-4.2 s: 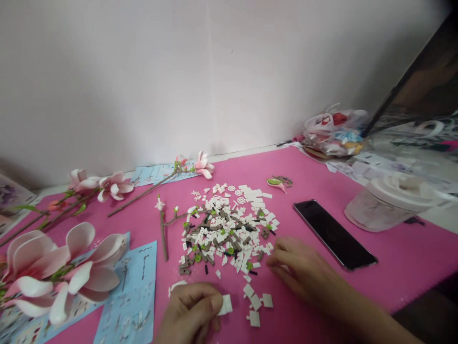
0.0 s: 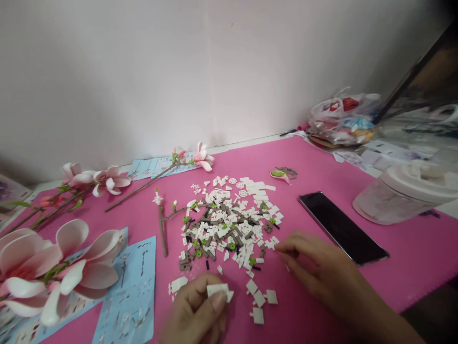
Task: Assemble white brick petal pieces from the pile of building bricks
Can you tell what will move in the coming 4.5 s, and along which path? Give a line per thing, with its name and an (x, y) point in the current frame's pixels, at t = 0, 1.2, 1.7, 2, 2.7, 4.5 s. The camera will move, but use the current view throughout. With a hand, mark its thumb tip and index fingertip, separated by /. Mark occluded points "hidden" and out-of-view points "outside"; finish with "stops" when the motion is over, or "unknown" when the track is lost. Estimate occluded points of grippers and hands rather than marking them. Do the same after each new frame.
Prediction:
white brick petal piece: hidden (215, 288) (225, 293) (227, 296) (227, 298) hidden
small white wedge brick: hidden (227, 291) (237, 293) hidden hidden hidden
right hand: (282, 253)/(278, 260) (261, 254)/(259, 269) (246, 281)/(247, 296) (239, 281)/(246, 299) (240, 284)/(246, 301) unknown

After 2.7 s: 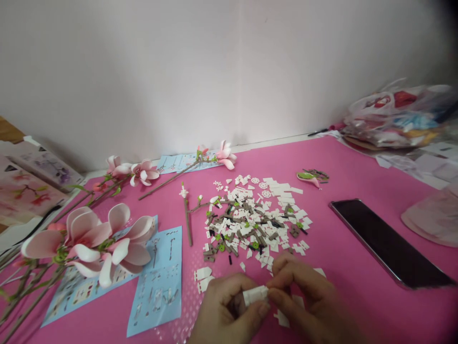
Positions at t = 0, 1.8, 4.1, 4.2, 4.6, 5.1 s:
white brick petal piece: (255, 295) hidden hidden (277, 338) (266, 308) (262, 311)

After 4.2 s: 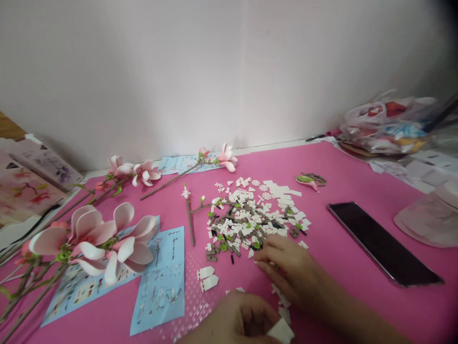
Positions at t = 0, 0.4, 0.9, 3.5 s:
white brick petal piece: (281, 332) (269, 304) (265, 308) (266, 326)
small white wedge brick: hidden (282, 302) (275, 307) (281, 331)
left hand: outside/(283, 339) (284, 320)/(270, 318) (284, 317)/(266, 323) (273, 343)/(276, 339)
right hand: (263, 259)/(264, 276) (286, 299)/(280, 308) (279, 298)/(282, 317) (260, 245)/(259, 256)

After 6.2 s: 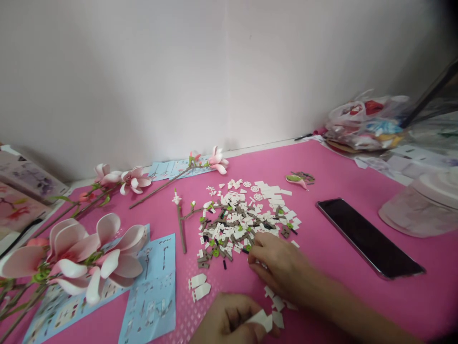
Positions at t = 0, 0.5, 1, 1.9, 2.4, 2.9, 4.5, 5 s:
white brick petal piece: hidden (258, 320) (262, 324) (256, 323) (267, 334) (258, 329) hidden (306, 292)
right hand: (257, 257)/(257, 269) (273, 302)/(269, 312) (274, 318)/(271, 330) (272, 325)/(260, 315) unknown

